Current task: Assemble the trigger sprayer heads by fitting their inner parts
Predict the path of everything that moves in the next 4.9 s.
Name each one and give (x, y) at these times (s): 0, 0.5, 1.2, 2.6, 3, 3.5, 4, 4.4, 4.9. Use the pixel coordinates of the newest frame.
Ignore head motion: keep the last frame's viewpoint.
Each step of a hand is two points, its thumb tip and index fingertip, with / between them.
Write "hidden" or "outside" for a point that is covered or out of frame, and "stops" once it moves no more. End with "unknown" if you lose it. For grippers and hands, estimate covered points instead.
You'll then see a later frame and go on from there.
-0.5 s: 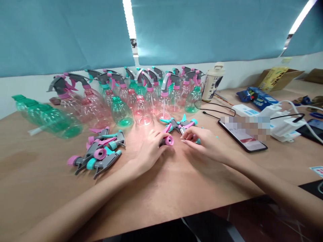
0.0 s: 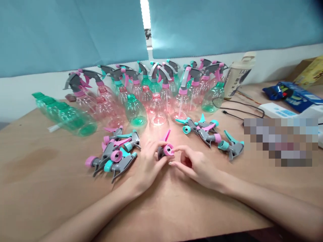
pink and grey sprayer head: (166, 149) (169, 153) (173, 156) (160, 144) (160, 144) (167, 150) (176, 155) (180, 159) (179, 158)
white ring gasket: (169, 150) (173, 154) (176, 159) (184, 151) (187, 151) (183, 143) (187, 152) (184, 158) (182, 159)
left hand: (168, 154)/(170, 147) (172, 158)/(173, 151) (174, 162)/(179, 154) (164, 149)/(164, 142) (163, 149)/(163, 142) (169, 155)/(171, 149) (179, 163)/(181, 155) (180, 167)/(184, 156) (179, 167)/(183, 155)
right hand: (174, 164)/(172, 151) (176, 167)/(171, 150) (178, 166)/(178, 160) (182, 155)/(184, 147) (183, 155)/(187, 150) (186, 144)/(183, 143) (186, 151)/(183, 152) (185, 157)/(181, 151) (187, 159)/(181, 155)

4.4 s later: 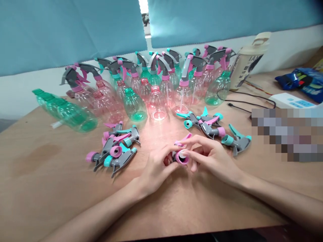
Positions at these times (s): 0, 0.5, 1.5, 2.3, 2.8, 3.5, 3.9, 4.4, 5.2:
right hand: (184, 153)/(180, 147) (186, 155)/(179, 151) (186, 159)/(182, 154) (186, 160)/(181, 155) (185, 158)/(182, 154) (185, 158)/(181, 155) (186, 153)/(181, 149) (186, 155)/(179, 152) (185, 156)/(183, 154)

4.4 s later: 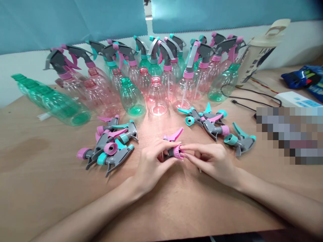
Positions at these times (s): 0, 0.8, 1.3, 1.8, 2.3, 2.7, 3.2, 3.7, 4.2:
pink and grey sprayer head: (174, 150) (175, 152) (148, 129) (110, 129) (115, 121) stops
pink and grey sprayer head: (214, 128) (214, 128) (214, 128) (214, 128) (214, 128) (216, 128) (218, 117) (161, 137) (160, 146)
white ring gasket: hidden hidden hidden hidden hidden hidden hidden (165, 141) (164, 148)
left hand: (178, 158)/(181, 147) (181, 160)/(183, 147) (152, 141)/(148, 126) (111, 133)/(107, 127) (168, 141)/(168, 134) (224, 130)/(222, 125) (222, 126)/(224, 120) (169, 146)/(169, 134) (164, 154)/(167, 142)
right hand: (188, 155)/(180, 151) (186, 156)/(184, 153) (187, 152)/(185, 148) (184, 154)/(183, 149) (184, 158)/(184, 159) (185, 189)/(208, 189) (200, 179)/(217, 179) (217, 135)/(219, 119) (190, 132)/(195, 108)

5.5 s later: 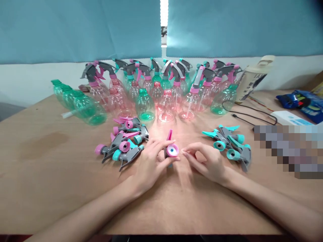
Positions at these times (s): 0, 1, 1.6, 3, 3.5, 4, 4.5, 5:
pink and grey sprayer head: (171, 149) (171, 156) (173, 157) (172, 154) (174, 156) (172, 154) (174, 156) (176, 159)
white ring gasket: (173, 151) (175, 156) (177, 158) (179, 157) (179, 158) (184, 152) (188, 151) (181, 160)
left hand: (178, 157)/(175, 144) (174, 161)/(175, 155) (176, 162)/(179, 157) (177, 161)/(178, 154) (176, 163)/(178, 155) (175, 160)/(177, 153) (178, 163)/(180, 154) (182, 167)/(184, 157)
right hand: (186, 152)/(185, 152) (179, 169)/(175, 154) (181, 167)/(177, 156) (178, 167)/(184, 168) (179, 158)/(187, 164) (184, 152)/(183, 162) (188, 151)/(184, 152) (182, 160)/(185, 157)

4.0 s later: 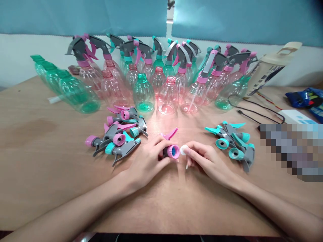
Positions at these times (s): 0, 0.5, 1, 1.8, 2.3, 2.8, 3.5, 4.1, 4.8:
pink and grey sprayer head: (171, 150) (172, 153) (175, 156) stops
white ring gasket: (184, 150) (188, 149) (181, 159) (179, 159) (179, 158) (180, 158) (180, 158) (180, 157) hidden
left hand: (174, 157)/(176, 150) (177, 160)/(179, 152) (181, 165)/(183, 155) (180, 165)/(183, 154) (181, 165)/(183, 153) (180, 165)/(185, 152) (180, 164)/(184, 155) (179, 164)/(185, 152) (180, 164)/(183, 154)
right hand: (185, 150)/(183, 160) (189, 149)/(184, 149) (182, 159)/(186, 156) (186, 163)/(186, 156) (186, 164)/(185, 153) (188, 164)/(186, 150) (187, 163)/(184, 145) (187, 163)/(185, 146) (185, 161)/(183, 140)

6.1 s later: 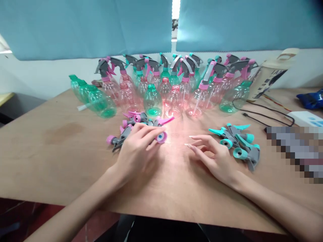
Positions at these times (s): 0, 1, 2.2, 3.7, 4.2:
pink and grey sprayer head: (158, 134) (138, 127) stops
teal and grey sprayer head: (226, 138) hidden (215, 139) (183, 145) (182, 147)
left hand: (160, 140)/(165, 130) (194, 132)/(197, 131) (212, 144)/(217, 142) (187, 148)/(186, 137) (187, 148)/(187, 138)
right hand: (194, 149)/(192, 140) (211, 134)/(208, 131) (224, 118)/(227, 117) (198, 144)/(195, 141) (188, 160)/(186, 143)

